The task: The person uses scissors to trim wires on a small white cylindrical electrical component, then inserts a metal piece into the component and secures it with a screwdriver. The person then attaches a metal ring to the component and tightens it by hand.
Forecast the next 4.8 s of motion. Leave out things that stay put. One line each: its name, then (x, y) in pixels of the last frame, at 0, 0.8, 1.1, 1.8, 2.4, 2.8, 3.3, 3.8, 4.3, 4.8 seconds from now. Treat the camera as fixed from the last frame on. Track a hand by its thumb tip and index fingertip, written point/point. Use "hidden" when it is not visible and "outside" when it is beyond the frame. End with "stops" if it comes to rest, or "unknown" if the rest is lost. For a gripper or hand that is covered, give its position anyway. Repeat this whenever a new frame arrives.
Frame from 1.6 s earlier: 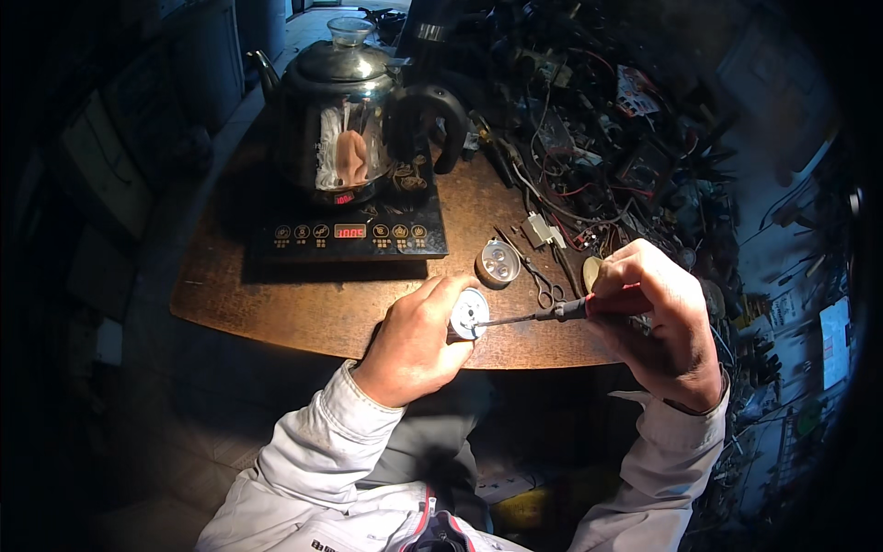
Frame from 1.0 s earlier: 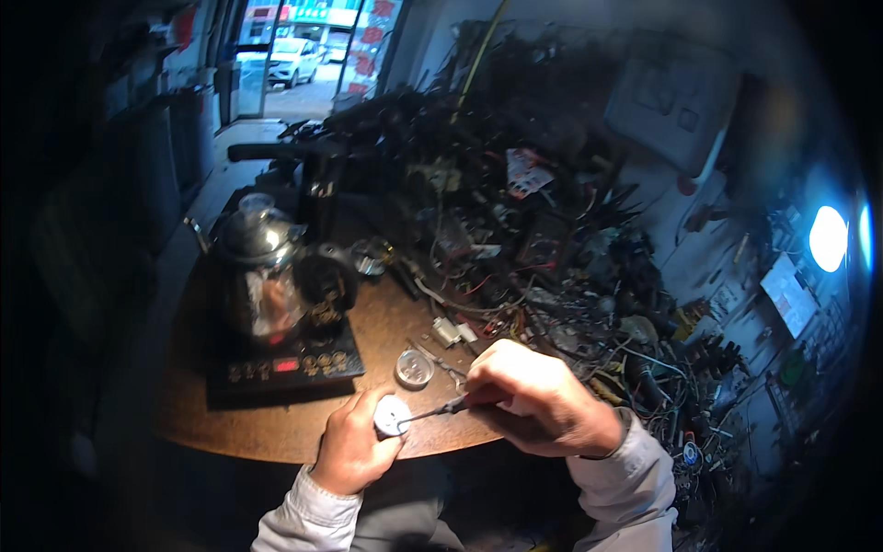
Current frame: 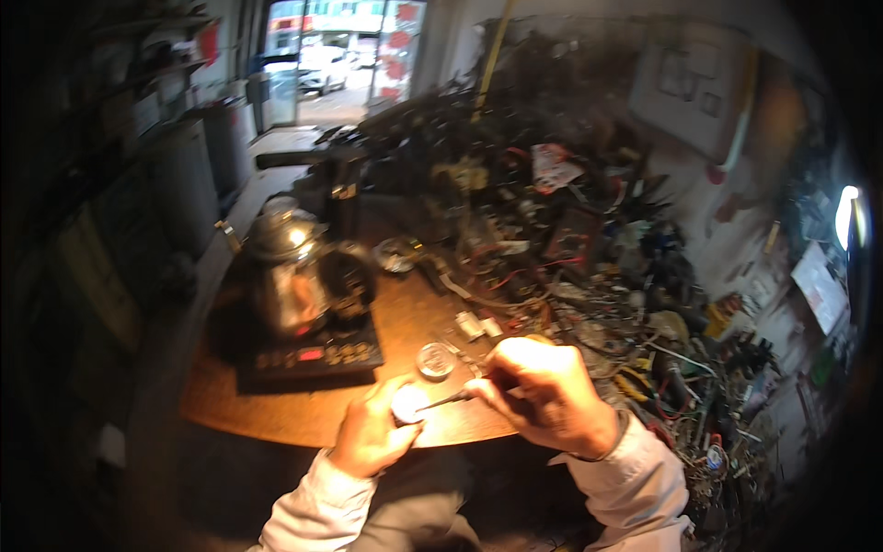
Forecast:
red-handled screwdriver: (469, 392) (495, 376) (485, 382) (471, 381) (520, 333) (507, 342) stops
white ribbed cylindrical lamp body: (408, 404) (403, 405) (406, 406) (406, 409) (390, 401) (392, 403) (389, 407) (384, 407) (374, 401) (375, 397)
silver metal ring: (436, 362) (436, 362) (436, 362) (436, 362) (436, 362) (436, 362) (434, 386) (429, 391) (424, 400) (423, 401)
clear three-lens disc: (436, 360) (436, 360) (436, 360) (436, 360) (436, 360) (436, 360) (434, 386) (430, 392) (425, 400) (423, 401)
left hand: (417, 423)/(407, 382) (420, 423)/(412, 384) (419, 421)/(412, 382) (416, 421)/(408, 387) (412, 416)/(393, 379) (411, 420)/(393, 378) (414, 425)/(394, 380) (412, 430)/(395, 383) (403, 423)/(389, 381) (404, 412)/(386, 377)
right hand: (470, 385)/(488, 378) (503, 381)/(516, 365) (493, 387)/(502, 371) (482, 385)/(491, 376) (520, 342)/(525, 324) (426, 386)/(452, 338) (425, 408)/(443, 364) (423, 415)/(431, 375) (419, 423)/(424, 385) (418, 423)/(422, 382)

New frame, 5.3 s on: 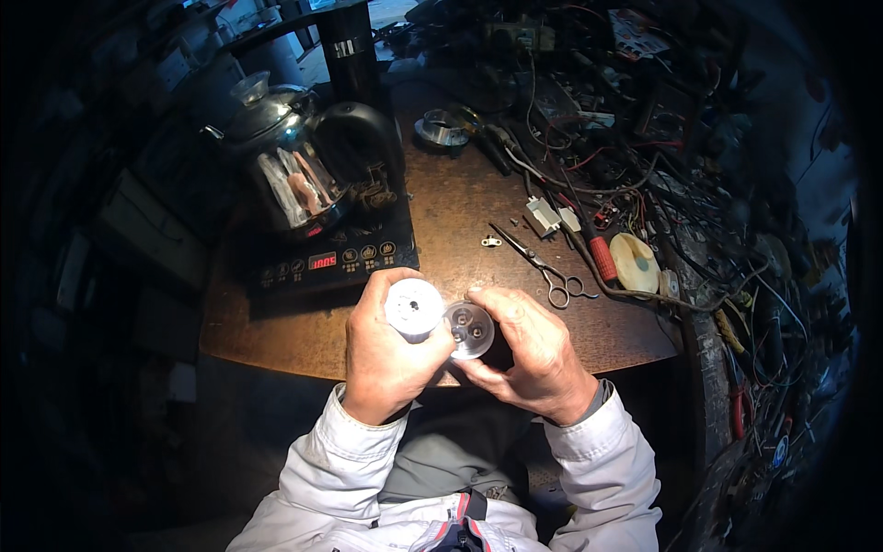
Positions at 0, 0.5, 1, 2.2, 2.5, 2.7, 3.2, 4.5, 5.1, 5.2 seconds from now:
white ribbed cylindrical lamp body: (413, 308) (415, 306) (420, 310) (455, 325) (468, 336) (466, 334) (470, 336) stops
silver metal ring: (468, 330) (467, 329) (467, 331) (506, 322) (514, 331) (506, 330) (500, 333) stops
clear three-lens disc: (468, 330) (467, 329) (466, 331) (500, 324) (505, 333) (496, 334) (490, 336) (488, 336) hidden hidden
left hand: (445, 320)/(419, 280) (448, 318)/(419, 279) (452, 321)/(424, 282) (470, 352)/(453, 281) (483, 373)/(475, 302) (482, 375)/(476, 298) (482, 375)/(477, 293) (487, 382)/(476, 306) stops
right hand: (461, 350)/(473, 289) (463, 350)/(467, 290) (475, 317)/(474, 291) (507, 360)/(514, 272) (516, 362)/(520, 282) (510, 362)/(514, 283) (501, 369)/(507, 286) (505, 374)/(502, 290) stops

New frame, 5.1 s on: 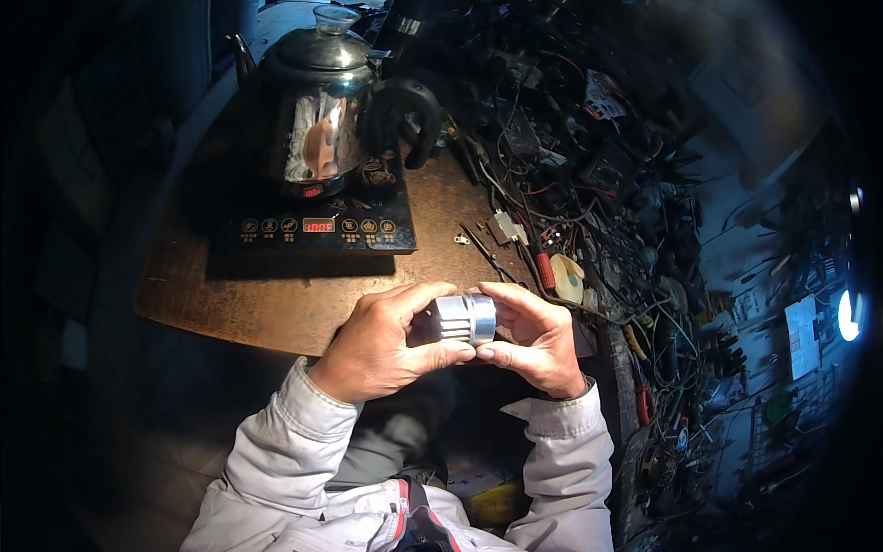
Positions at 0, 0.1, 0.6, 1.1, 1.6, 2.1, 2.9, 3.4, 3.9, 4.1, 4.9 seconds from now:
white ribbed cylindrical lamp body: (453, 319) (453, 319) (448, 321) (422, 298) (419, 311) (419, 316) (423, 323) (418, 318) (411, 307) (408, 301) (413, 294)
silver metal ring: (481, 319) (482, 319) (477, 321) (487, 313) (468, 327) (462, 326) (468, 329) (468, 324) (462, 324) (468, 322) (468, 316)
clear three-lens disc: hidden hidden hidden (486, 314) (468, 328) (462, 328) (468, 329) (465, 323) (461, 324) (468, 322) (466, 316)
left hand: (469, 355)/(453, 297) (469, 355)/(454, 296) (463, 359)/(457, 295) (449, 326)/(437, 266) (457, 320)/(455, 305) (448, 321)/(444, 310) (458, 324)/(450, 311) (452, 316)/(449, 306) (446, 313)/(448, 308) (450, 295)/(444, 301) (423, 311)/(426, 261)
right hand: (474, 356)/(478, 284) (474, 356)/(478, 284) (471, 359)/(477, 287) (496, 348)/(490, 279) (473, 363)/(476, 294) (472, 319)/(473, 299) (473, 322)/(477, 306) (475, 320)/(479, 295) (460, 367)/(466, 288) (463, 362)/(473, 288) (463, 352)/(477, 279)

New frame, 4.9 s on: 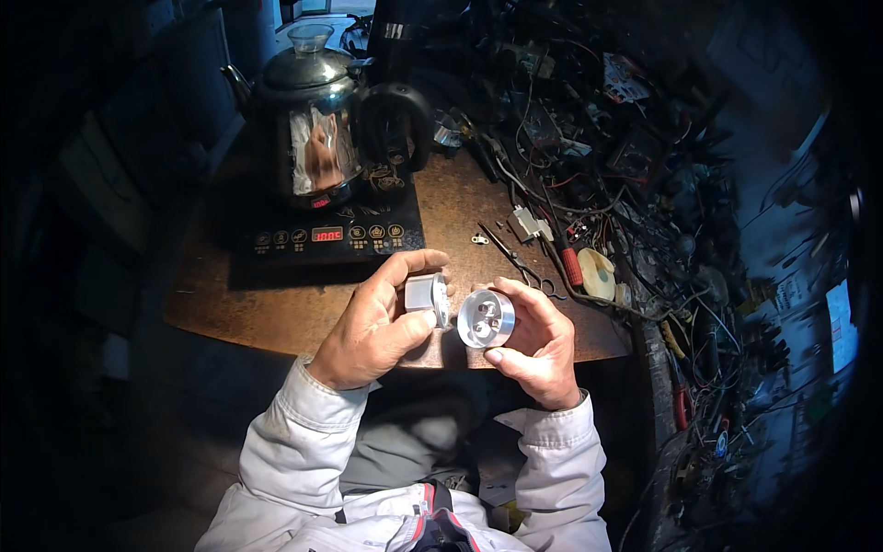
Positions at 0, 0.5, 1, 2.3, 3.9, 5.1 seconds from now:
white ribbed cylindrical lamp body: (426, 298) (442, 304) (454, 307) (456, 311) (453, 331) (425, 439)
silver metal ring: (487, 319) (482, 318) (486, 317) (486, 318) (465, 336) (439, 442)
clear three-lens disc: (484, 319) (477, 318) hidden hidden (465, 336) (439, 442)
left hand: (434, 314)/(441, 264) (440, 335)/(448, 268) (448, 337)/(451, 270) (452, 344)/(459, 277) (448, 370)/(472, 291) (435, 473)/(440, 404)
right hand: (482, 356)/(495, 279) (475, 357)/(492, 280) (474, 358)/(491, 282) (472, 356)/(490, 284) (453, 361)/(478, 296) (423, 460)/(455, 414)

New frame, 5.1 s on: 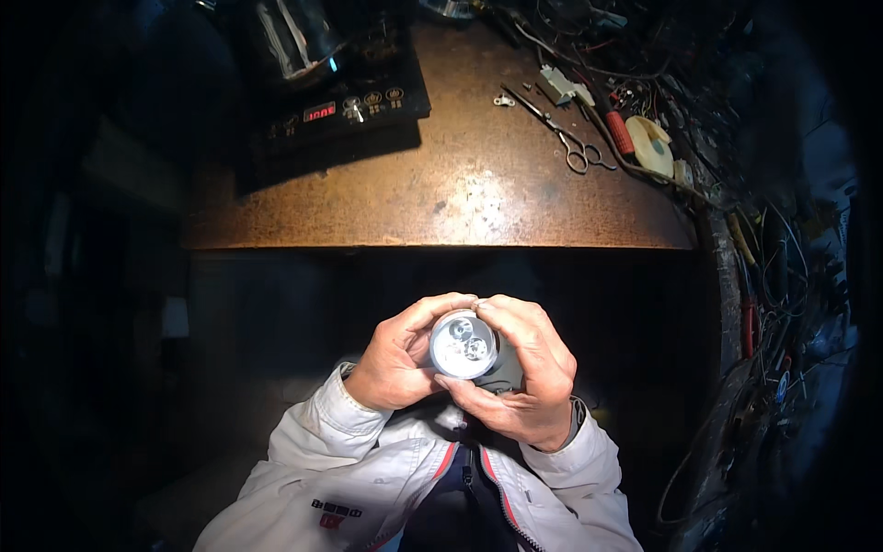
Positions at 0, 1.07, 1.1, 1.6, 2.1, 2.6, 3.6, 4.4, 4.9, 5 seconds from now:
white ribbed cylindrical lamp body: (455, 344) (465, 368) (465, 368) (466, 367) (464, 361) stops
silver metal ring: (464, 345) (475, 368) (476, 368) (481, 372) (540, 363) (523, 382) (521, 371) (516, 374) (510, 382) (528, 371)
clear three-lens disc: (464, 345) (474, 367) (475, 367) (477, 371) (469, 361) (469, 361) (495, 357) (489, 360) (475, 362) (474, 360)
left hand: (467, 385)/(472, 300) (470, 396)/(480, 339) (470, 396)/(480, 339) (468, 392)/(483, 339) (464, 384)/(479, 333) stops
right hand: (448, 369)/(479, 308) (459, 388)/(490, 344) unknown

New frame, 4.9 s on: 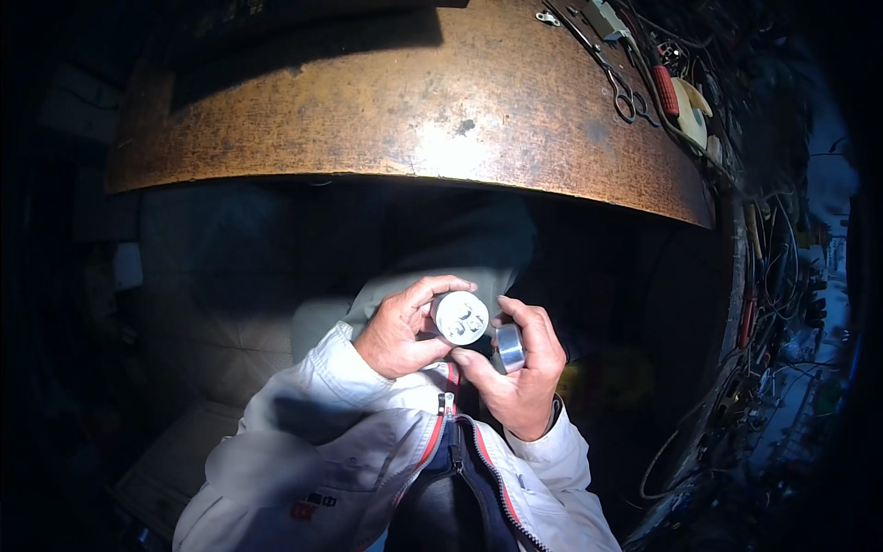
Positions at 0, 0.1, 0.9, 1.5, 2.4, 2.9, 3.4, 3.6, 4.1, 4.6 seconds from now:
silver metal ring: (509, 348) (529, 336) (486, 327) (473, 320) stops
clear three-lens disc: (464, 319) (462, 316) (471, 314) (481, 323) (476, 320) stops
right hand: (461, 348)/(498, 303) (513, 332)/(513, 297) (464, 355)/(493, 294) (457, 345)/(475, 286) (454, 343)/(474, 282) (454, 344)/(474, 283) (452, 343)/(472, 281) (451, 344)/(473, 283) (454, 342)/(472, 283) (462, 341)/(474, 281)

